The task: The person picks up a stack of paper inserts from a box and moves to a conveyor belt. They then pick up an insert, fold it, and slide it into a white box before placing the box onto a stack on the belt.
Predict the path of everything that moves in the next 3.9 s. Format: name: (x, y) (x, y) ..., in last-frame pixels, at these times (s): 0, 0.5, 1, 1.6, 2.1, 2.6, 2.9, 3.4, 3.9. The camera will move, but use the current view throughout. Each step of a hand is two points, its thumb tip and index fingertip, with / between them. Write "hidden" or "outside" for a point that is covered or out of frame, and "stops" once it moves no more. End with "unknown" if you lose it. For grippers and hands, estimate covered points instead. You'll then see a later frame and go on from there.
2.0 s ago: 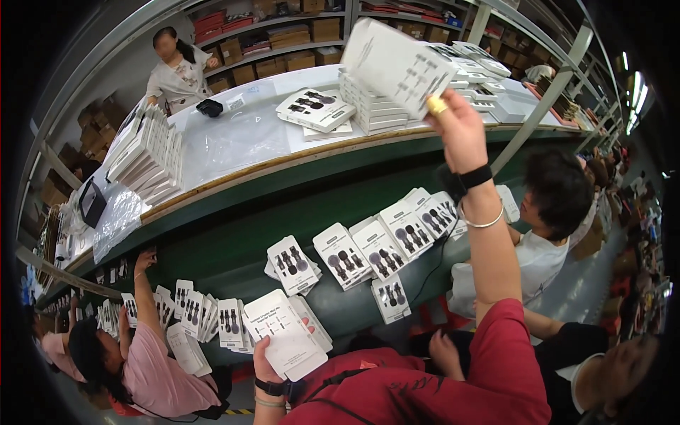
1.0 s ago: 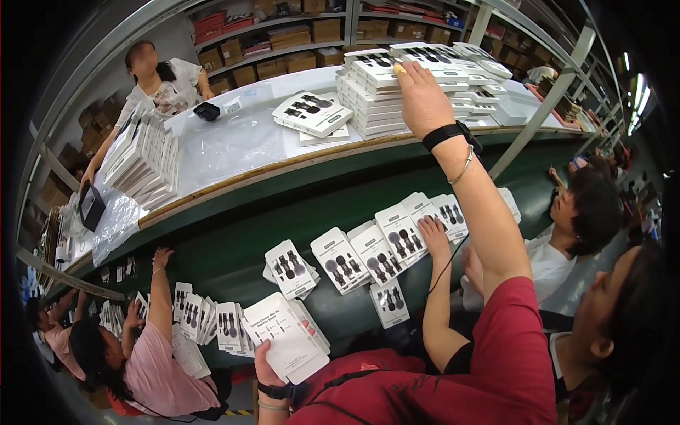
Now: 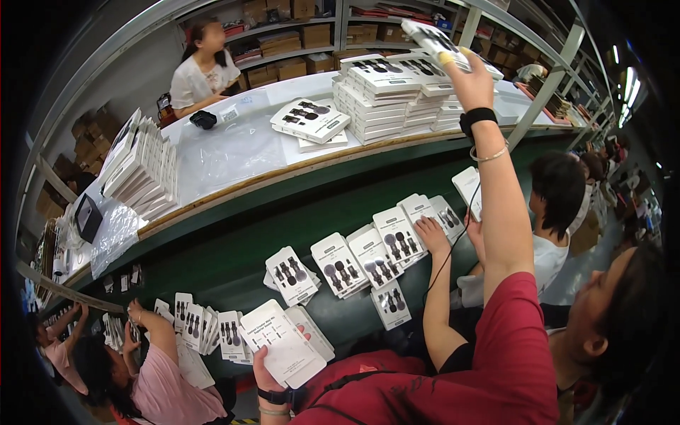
white microphone box: (437, 44) (403, 42) (426, 51) (423, 54) (419, 62) hidden hidden hidden hidden
white microphone box: (285, 341) (284, 341) (281, 343) (279, 345) (278, 345) (274, 346) (272, 359) (280, 368) (281, 372)
right hand: (441, 61)/(457, 53) (459, 44)/(426, 57) (440, 61)/(455, 60) (435, 67)/(449, 62) (435, 69)/(452, 56) (253, 246)/(264, 244) (268, 341)/(270, 334) (286, 359)/(288, 347) (291, 364)/(294, 353)

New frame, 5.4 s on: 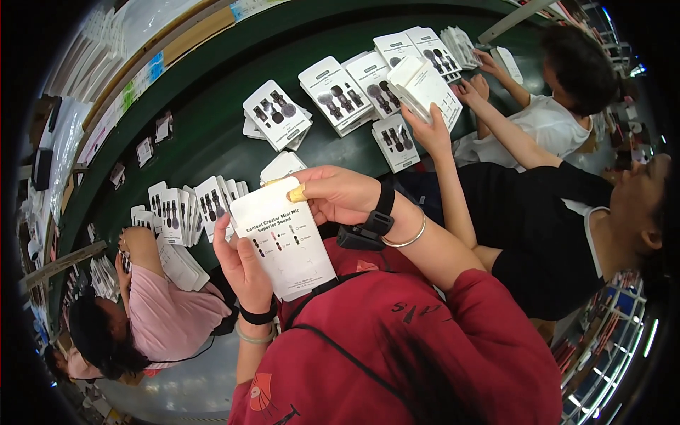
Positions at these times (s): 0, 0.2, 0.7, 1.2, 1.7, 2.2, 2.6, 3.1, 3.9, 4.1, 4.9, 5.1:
white microphone box: (283, 239) (282, 242) (290, 252) (292, 252) (292, 250) (289, 251) (288, 247) (289, 240) (287, 247) (281, 249) (288, 262) (288, 261)
left hand: (241, 239)/(232, 215) (242, 237)/(239, 216) (247, 237)/(240, 216) (249, 231)/(237, 203) (246, 231)/(243, 205) (243, 233)/(250, 210) (241, 230)/(245, 211) (245, 222)/(251, 204) (237, 237)/(242, 216) (234, 240)/(240, 222) (242, 244)/(232, 228) (245, 244)/(235, 226)
right hand: (291, 190)/(272, 192) (288, 196)/(266, 192) (286, 219)/(267, 209) (285, 220)/(270, 207) (289, 222)/(271, 208) (290, 215)/(267, 204) (282, 212)/(266, 199) (306, 205)/(289, 195) (309, 199)/(275, 195) (294, 205)/(267, 198) (287, 238)/(260, 223) (290, 232)/(267, 216)

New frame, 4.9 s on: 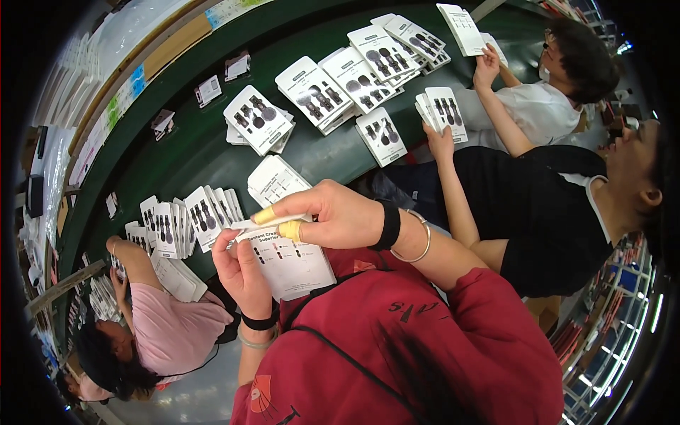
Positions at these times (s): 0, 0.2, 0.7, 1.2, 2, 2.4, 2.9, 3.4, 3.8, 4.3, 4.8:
white microphone box: (289, 255) (288, 255) (287, 261) (281, 268) (270, 259) (312, 262) (304, 244) (273, 269) (272, 223) (291, 186) (281, 233)
left hand: (241, 243)/(230, 228) (244, 242)/(233, 225) (248, 239)/(237, 216) (242, 232)/(246, 224) (258, 214)/(258, 214) (255, 202)/(263, 207) (245, 182)/(262, 190) (239, 208)/(252, 200) (253, 201)/(256, 183) (265, 193)/(271, 178) (269, 193)/(263, 171)
right hand: (287, 230)/(259, 217) (289, 224)/(265, 211) (283, 236)/(268, 219) (278, 225)/(269, 221) (291, 205)/(285, 208) (308, 211)/(300, 208) (307, 209)/(294, 155) (301, 218)/(292, 200) (295, 172)/(282, 157) (311, 154)/(299, 153) (320, 176)/(305, 164)

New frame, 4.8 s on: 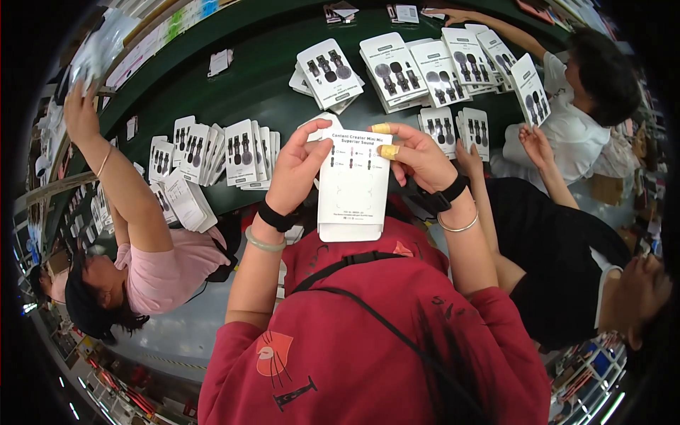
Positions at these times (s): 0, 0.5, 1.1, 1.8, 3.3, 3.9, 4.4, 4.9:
white microphone box: (354, 183) (352, 163) (379, 146) (384, 133) stops
white microphone box: (329, 139) (329, 139) (332, 154) (330, 157) (334, 174) (338, 186) (335, 190) (325, 198)
left hand: (326, 145)/(327, 123) (317, 145)/(315, 132) (330, 157)/(321, 159) (323, 158)/(315, 159) (311, 170)/(314, 162) (331, 202)/(364, 171) (330, 209)/(358, 178) (306, 194)/(314, 173)
right hand: (383, 148)/(370, 132) (404, 162)/(397, 149) (402, 175)/(400, 158) (365, 156)/(358, 144) (342, 147)/(346, 135) (367, 175)/(375, 162) (365, 180)/(360, 166) (351, 186)/(347, 166)

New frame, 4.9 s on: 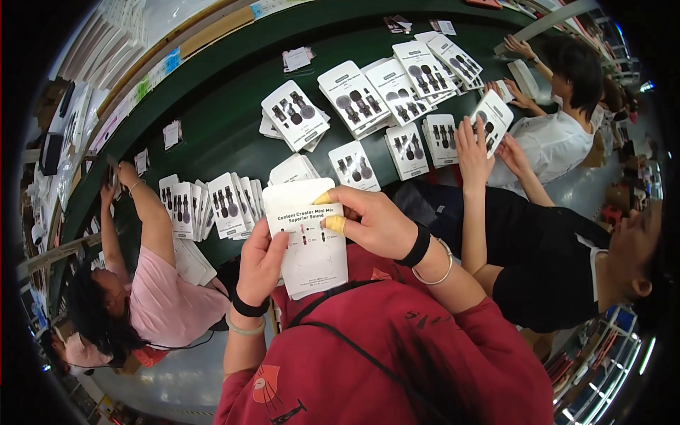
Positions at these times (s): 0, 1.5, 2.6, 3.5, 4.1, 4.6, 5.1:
white microphone box: (307, 239) (314, 253) (304, 267) (347, 173) (348, 167) stops
white microphone box: (292, 173) (292, 173) (292, 173) (292, 173) (292, 173) (286, 212) (269, 256)
left hand: (289, 238)/(293, 217) (275, 230)/(268, 207) (270, 232)/(265, 236) (286, 214)/(273, 213) (296, 211)/(281, 211) (287, 211)/(281, 212) (284, 219)/(286, 218)
right hand: (327, 224)/(321, 206) (326, 221)/(304, 213) (306, 233)/(304, 235) (375, 201)/(364, 181) (366, 197)/(355, 187) (364, 197)/(355, 186) (331, 201)/(327, 187)

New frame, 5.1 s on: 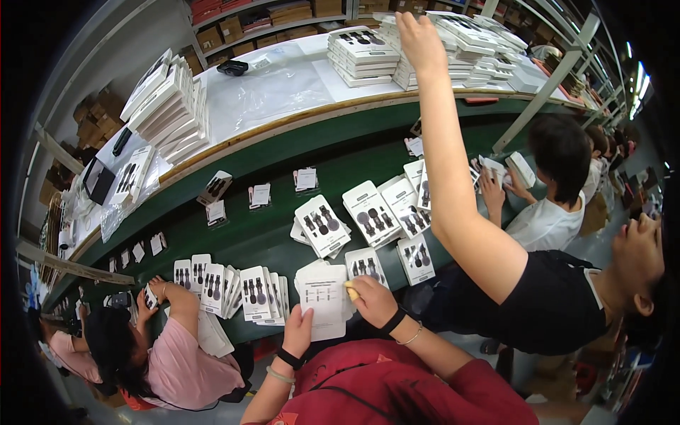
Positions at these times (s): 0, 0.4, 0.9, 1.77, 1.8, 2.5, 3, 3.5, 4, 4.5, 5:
white microphone box: (322, 301) (326, 307) (325, 339) (369, 301) (370, 299) (373, 290) (376, 286) (379, 291) (368, 282) (363, 279) (380, 259)
small stack of white microphone boxes: (363, 48) (363, 48) (363, 48) (361, 45) (362, 44) (359, 48) (358, 53) (354, 56) (341, 58) (337, 45) (292, 34)
left hand: (310, 310)/(311, 310) (315, 320)/(313, 315) (317, 348)/(337, 323) (360, 83)/(341, 45) (363, 81)/(345, 42) (356, 79)/(346, 48) (350, 79)/(344, 53) (346, 80)/(338, 52) (344, 56)/(330, 58) (315, 49)/(313, 51) (264, 69)/(298, 52)
right hand: (353, 296)/(350, 284) (336, 293)/(341, 277) (335, 323)/(341, 310) (380, 296)/(390, 289) (382, 295)/(392, 288) (384, 290)/(395, 286) (384, 287)/(395, 283) (384, 291)/(392, 284) (366, 279)/(369, 272) (356, 272)/(356, 269) (371, 132)/(369, 110)

